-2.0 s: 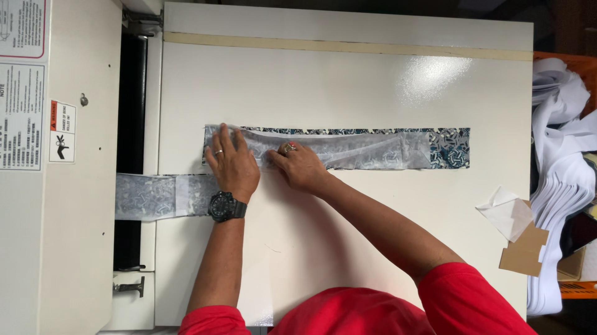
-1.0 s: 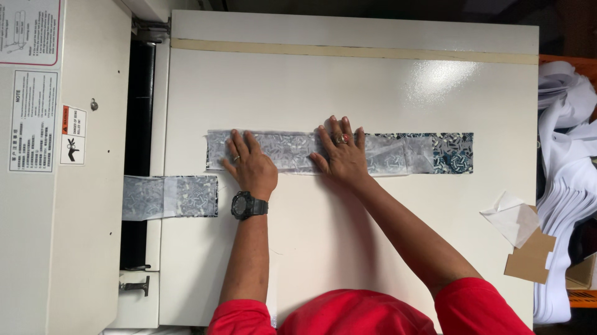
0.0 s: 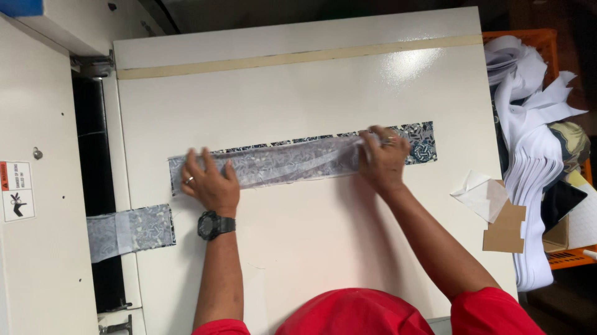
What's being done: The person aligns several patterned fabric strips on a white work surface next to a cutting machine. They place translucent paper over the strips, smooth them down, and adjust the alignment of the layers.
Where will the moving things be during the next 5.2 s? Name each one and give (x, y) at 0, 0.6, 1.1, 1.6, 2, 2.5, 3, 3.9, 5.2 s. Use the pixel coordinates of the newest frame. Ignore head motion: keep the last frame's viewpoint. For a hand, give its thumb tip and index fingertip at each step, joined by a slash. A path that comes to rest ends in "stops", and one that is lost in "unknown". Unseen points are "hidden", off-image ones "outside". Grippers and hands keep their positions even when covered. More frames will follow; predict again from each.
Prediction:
left hand: (232, 163)/(211, 152) (235, 168)/(191, 158) (211, 179)/(189, 159) (236, 190)/(211, 183) (198, 184)/(201, 192) (204, 180)/(209, 196) (202, 183)/(198, 193) (191, 178)/(179, 190) (183, 184)/(164, 180)
right hand: (360, 148)/(363, 135) (303, 174)/(310, 136) (314, 171)/(324, 133) stops

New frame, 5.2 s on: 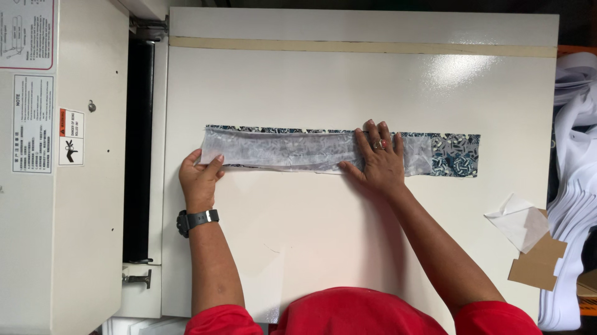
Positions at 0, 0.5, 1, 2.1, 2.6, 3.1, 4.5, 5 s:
long translucent white strip: (317, 153) (316, 152) (318, 151) (314, 153) (317, 149) (320, 146) (328, 152) (339, 152)
small translucent white piece: (519, 223) (519, 223) (519, 223) (519, 223) (519, 223) (519, 223) (521, 213) (499, 241)
left hand: (220, 157)/(203, 150) (209, 152)/(204, 150) (211, 151)/(204, 155) (264, 151)/(221, 132) (261, 148)/(238, 128) (292, 158)/(251, 125) (367, 171)/(356, 146) (486, 247)/(482, 225)
right hand: (342, 164)/(360, 130) (343, 165)/(361, 131) (343, 165)/(360, 130) (375, 157)/(393, 125) (415, 144)/(432, 140) (425, 137)/(434, 140) (505, 221)/(524, 203) (496, 230)/(506, 210)

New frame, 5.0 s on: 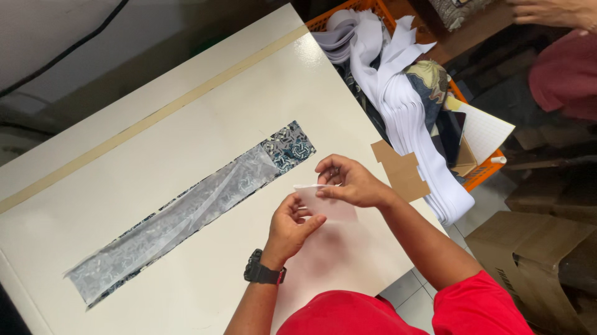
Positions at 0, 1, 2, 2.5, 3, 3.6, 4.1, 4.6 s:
blue patterned fabric strip: (198, 207) (198, 207) (198, 207) (198, 207) (198, 207) (196, 210) (214, 207) (197, 219)
long translucent white strip: (179, 221) (179, 221) (179, 221) (179, 221) (179, 221) (171, 224) (184, 225) (162, 241)
small translucent white piece: (325, 202) (262, 166) (277, 154) (276, 151) (275, 150) (275, 154) (277, 162) (254, 174)
left hand: (319, 214)/(311, 197) (241, 166)/(235, 166) (255, 157)/(255, 152) (260, 158)/(254, 148) (267, 172)/(254, 150) (215, 206)/(196, 199) (140, 243)/(94, 257) (122, 255)/(58, 282)
right hand: (322, 193)/(320, 173) (285, 161)/(288, 162) (298, 148)/(291, 137) (296, 144)/(289, 131) (273, 168)/(284, 136) (305, 176)/(317, 148) (310, 197)/(320, 172) (310, 201)/(324, 174)

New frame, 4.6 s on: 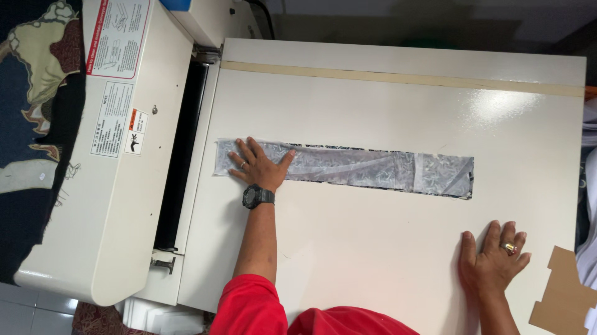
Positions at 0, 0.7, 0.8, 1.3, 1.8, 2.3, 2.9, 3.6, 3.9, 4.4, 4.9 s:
blue patterned fabric strip: (344, 167) (305, 152) (305, 152) (299, 152) (299, 152) (296, 151) (288, 148) (273, 145) (266, 147) (253, 143) (243, 141)
long translucent white strip: (318, 165) (280, 150) (279, 149) (273, 149) (272, 150) (270, 149) (262, 147) (248, 143) (240, 146) (228, 141) (218, 138)
small translucent white piece: (443, 175) (394, 164) (393, 163) (387, 162) (386, 163) (384, 161) (376, 159) (363, 156) (357, 158) (348, 157) (339, 154)
left hand: (294, 154)/(248, 139) (253, 135)/(204, 121) (249, 129)/(202, 120) (237, 124)/(197, 119) (233, 123)/(195, 120) (242, 126)/(205, 119) (246, 128)/(207, 119) (227, 134)/(201, 133) (198, 142)/(205, 157) (199, 141)/(201, 149) (208, 143)/(211, 152)
right hand: (465, 235)/(497, 223) (472, 229)/(504, 224) (472, 230)/(502, 225) (478, 233)/(506, 228) (479, 233)/(508, 227) (480, 234)/(507, 229) (479, 234)/(507, 228) (473, 228)/(503, 222) (472, 229)/(502, 223) stops

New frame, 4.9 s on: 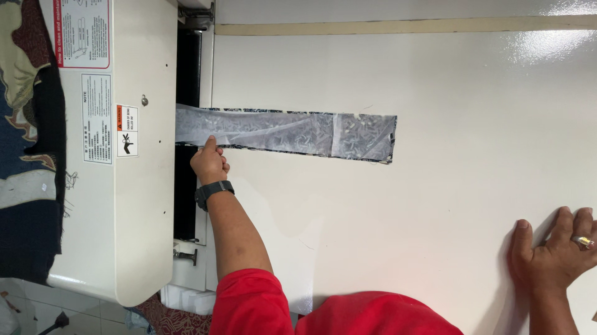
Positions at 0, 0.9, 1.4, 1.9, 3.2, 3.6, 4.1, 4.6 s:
blue patterned fabric strip: (251, 130) (236, 128) (226, 129) (217, 129) (198, 125) (195, 126) (192, 126) (190, 126)
long translucent white strip: (223, 128) (210, 126) (202, 126) (194, 126) (189, 124) stops
small translucent white piece: (363, 137) (347, 136) (339, 136) (328, 136) (309, 134) (301, 133) (292, 133) (285, 131)
left hand: (212, 136)/(218, 146) (273, 119)/(239, 104) (277, 120)/(239, 108) (274, 120)/(242, 106) (275, 115)/(238, 105) (271, 116)/(232, 104) (273, 133)/(256, 117) (272, 134)/(248, 116)

